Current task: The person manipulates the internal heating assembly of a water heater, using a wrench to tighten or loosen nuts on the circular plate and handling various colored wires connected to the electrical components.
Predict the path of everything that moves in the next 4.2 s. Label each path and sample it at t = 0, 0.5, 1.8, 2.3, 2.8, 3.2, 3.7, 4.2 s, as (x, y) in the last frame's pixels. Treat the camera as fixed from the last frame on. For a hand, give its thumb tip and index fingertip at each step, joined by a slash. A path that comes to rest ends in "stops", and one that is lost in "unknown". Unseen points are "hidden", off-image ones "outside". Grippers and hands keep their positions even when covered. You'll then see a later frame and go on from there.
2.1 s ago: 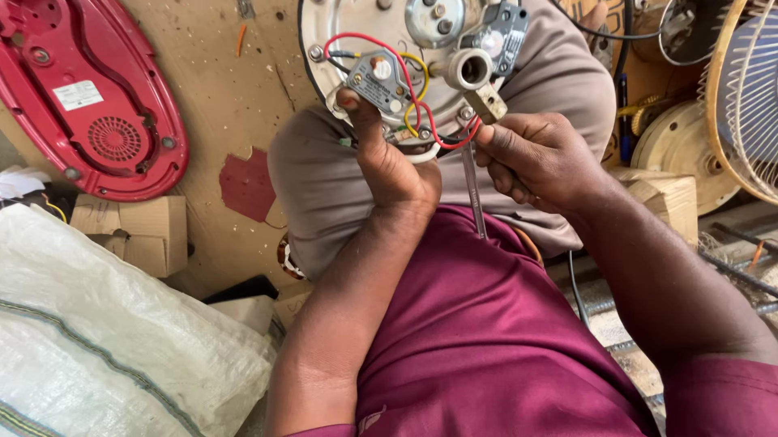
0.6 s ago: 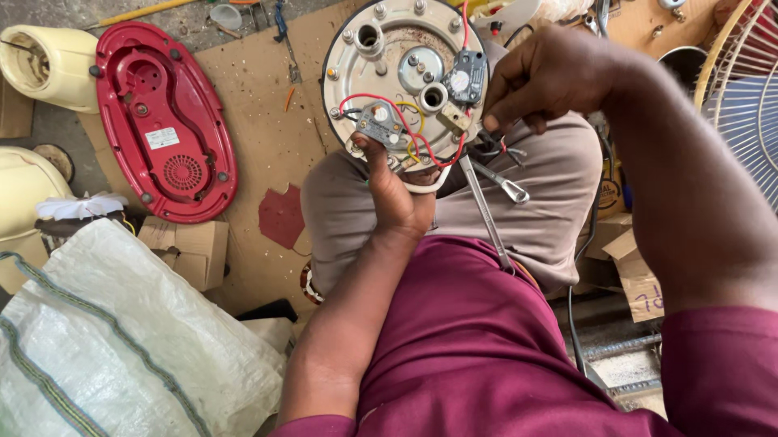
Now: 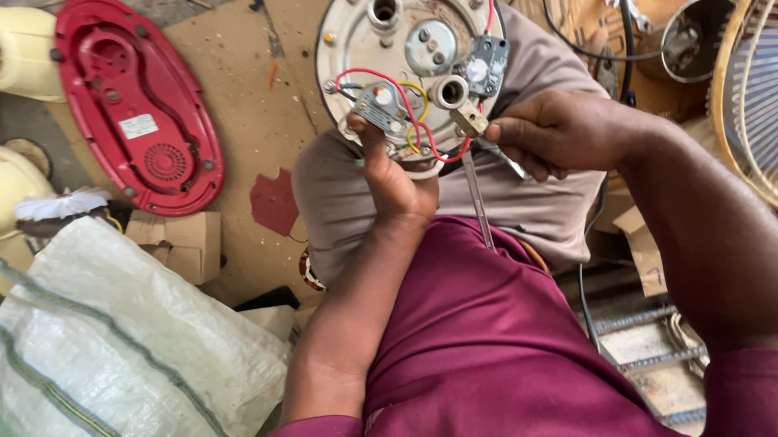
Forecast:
short open-ended wrench: (498, 131) (494, 151) hidden hidden hidden hidden hidden hidden
right hand: (483, 135)/(525, 172) (494, 143)/(502, 179) outside outside outside outside outside outside

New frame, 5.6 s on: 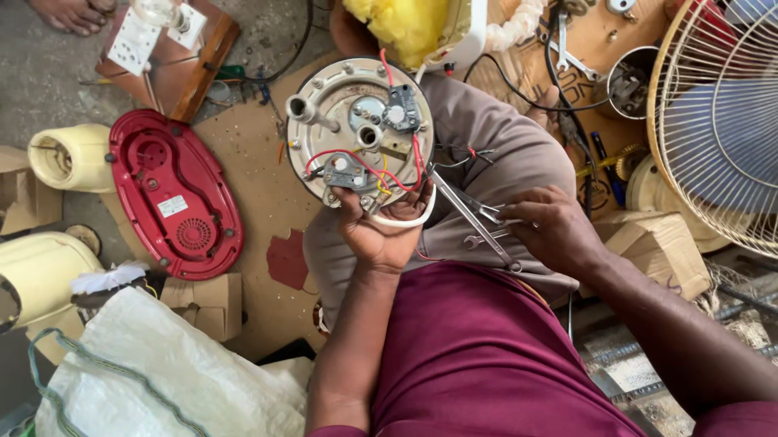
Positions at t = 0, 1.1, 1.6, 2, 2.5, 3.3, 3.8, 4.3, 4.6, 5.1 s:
water heater tank with round wired plate: (360, 134) (370, 135) (367, 133) (366, 134) (387, 123) (367, 116) (358, 126) (373, 133) (367, 130) (374, 141)
short open-ended wrench: (489, 237) (493, 166) (456, 166) (447, 188) (475, 171) (476, 175) (490, 181) (532, 154) (463, 154) (454, 162)
long combination wrench: (472, 221) (472, 221) (472, 221) (472, 221) (472, 221) (459, 206) (451, 188) (436, 239) stops
left hand: (335, 192)/(375, 152) (341, 192)/(385, 154) (340, 194)/(383, 157) (327, 183)/(369, 149) (351, 174)/(393, 145) (339, 174)/(395, 143) (339, 187)/(387, 147) (347, 189)/(389, 157) (345, 193)/(385, 154) (343, 180)/(391, 146)
right hand: (514, 227)/(503, 217) (517, 171)/(512, 157) (459, 171)/(458, 174) (444, 185)/(458, 216) (478, 172)/(495, 196) (488, 192)/(484, 185) (490, 198)/(483, 186) (540, 167)/(528, 158) (475, 153)/(463, 143) (462, 162)/(459, 164)

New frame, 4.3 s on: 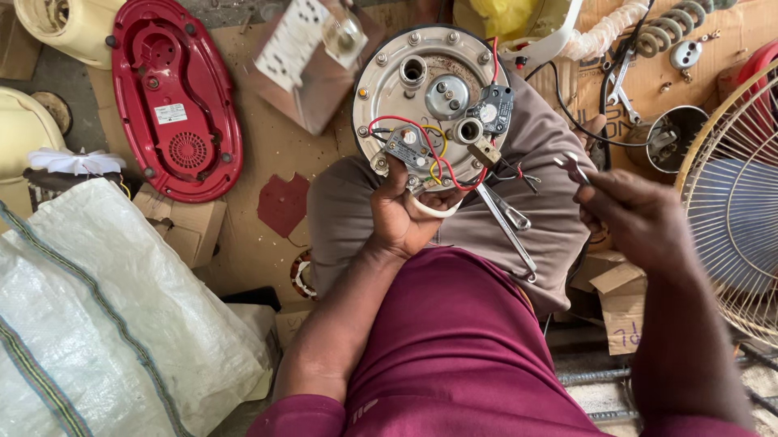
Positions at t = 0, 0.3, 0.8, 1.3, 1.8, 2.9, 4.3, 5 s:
water heater tank with round wired plate: (432, 109) (429, 104) (429, 117) (430, 104) (431, 96) (436, 96) (438, 92) (442, 85)
short open-ended wrench: (581, 177) (519, 157) (500, 163) (489, 178) (486, 174) (495, 180) (465, 198) (523, 208)
long combination wrench: (506, 231) (506, 231) (506, 231) (506, 231) (506, 231) (506, 231) (506, 231) (487, 223)
left hand: (389, 158)/(435, 138) (388, 161)/(434, 134) (385, 148)/(441, 128) (421, 134)/(436, 130) (444, 149)/(440, 134) (438, 160)/(435, 142) (443, 147)/(430, 132) (457, 139)/(433, 117)
right hand: (584, 192)/(573, 179) (531, 159)/(519, 147) (507, 165)/(501, 166) (491, 180)/(485, 176) (492, 173)/(489, 177) (494, 172)/(490, 199) (466, 187)/(460, 212) (512, 215)/(500, 214)

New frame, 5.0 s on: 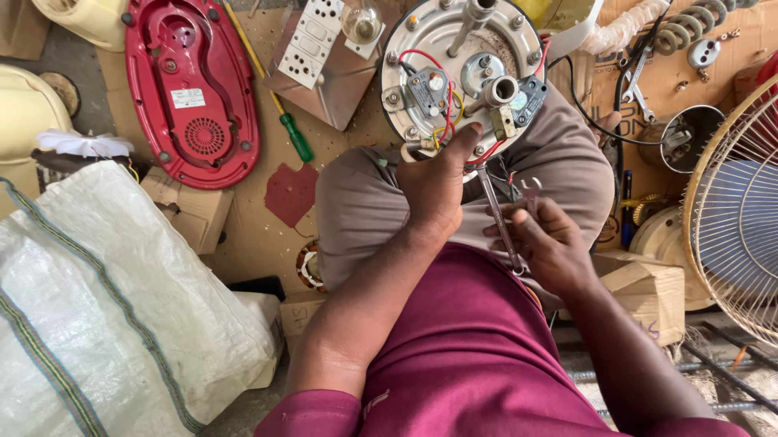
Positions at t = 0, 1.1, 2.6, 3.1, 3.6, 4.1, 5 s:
water heater tank with round wired plate: (462, 75) (450, 78) (451, 86) (453, 85) (453, 79) (459, 85) (458, 91)
short open-ended wrench: (531, 206) (528, 210) (513, 142) (500, 171) (496, 171) (502, 180) (491, 188)
long combination wrench: (500, 218) (501, 214) (498, 240) stops
left hand: (474, 132)/(449, 108) (472, 132)/(456, 117) (465, 135)/(448, 117) (465, 137)/(446, 117) (461, 133)/(451, 117) (454, 145)/(461, 132) (453, 157)/(451, 139)
right hand: (521, 213)/(508, 211) (508, 227)/(503, 213) (516, 145)/(526, 156) (511, 159)/(506, 176) (497, 173)/(489, 195) (506, 169)/(497, 192) (495, 178)/(484, 208)

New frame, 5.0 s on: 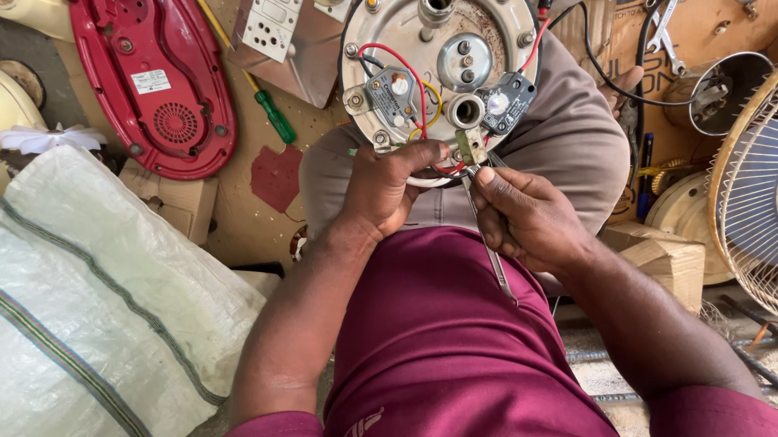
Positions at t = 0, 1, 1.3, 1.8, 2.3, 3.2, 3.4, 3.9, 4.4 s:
water heater tank with round wired plate: (440, 75) (432, 67) (434, 61) (418, 51) (400, 20) (424, 37) (424, 40) (424, 41) (429, 50)
short open-ended wrench: (484, 182) (559, 186) (518, 196) (575, 215) (549, 140) (527, 175) (525, 180) (523, 189) (519, 155)
long combination wrench: (491, 249) (491, 249) (496, 237) (504, 181) (519, 160) (500, 187) (499, 201) (492, 217) (493, 225)
left hand: (439, 151)/(437, 131) (434, 151)/(438, 127) (430, 142)/(439, 117) (410, 118)/(415, 102) (388, 85)/(384, 68) (462, 126)/(419, 84) (468, 131)/(431, 86) (461, 120)/(436, 86) (459, 134)/(434, 98)
right hand: (488, 171)/(478, 204) (531, 209)/(519, 203) (484, 216)/(488, 210) (586, 233)/(577, 219) (522, 163)/(518, 158) (492, 179)/(489, 159) (489, 186)/(485, 165) (486, 194)/(481, 170) (522, 174)/(515, 152)

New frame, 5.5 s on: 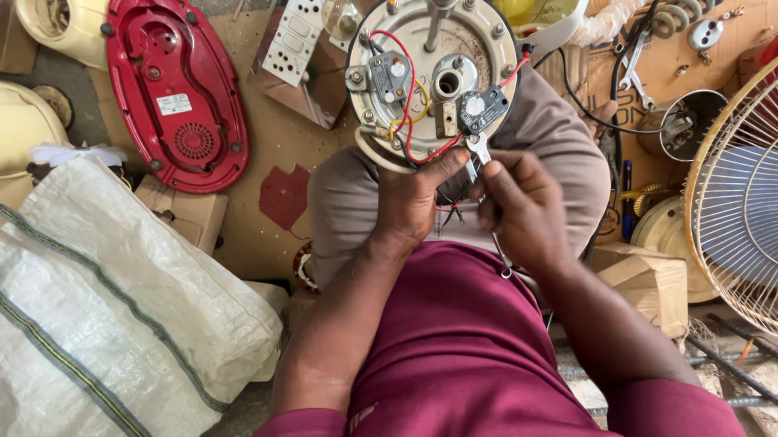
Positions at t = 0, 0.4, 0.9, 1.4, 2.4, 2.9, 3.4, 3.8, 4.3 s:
water heater tank with round wired plate: (432, 75) (435, 82) (435, 98) (435, 98) (435, 105) (430, 100) (426, 94) (428, 97) (428, 100)
short open-ended wrench: (486, 163) (512, 166) (517, 162) (505, 155) (532, 178) (499, 162) (467, 182) (516, 172) (500, 152)
left hand: (464, 156)/(453, 124) (417, 138)/(430, 120) (435, 157)/(431, 141) (437, 156)/(429, 136) (438, 161)/(422, 131) (435, 163)/(424, 135) (433, 156)/(424, 127) stops
right hand: (487, 167)/(478, 166) (521, 171)/(508, 186) (528, 163)/(519, 165) (509, 160)/(518, 169) (533, 188)/(524, 196) (503, 160)/(510, 153) (472, 184)/(443, 198) (531, 186)/(525, 179) (498, 155)/(514, 160)

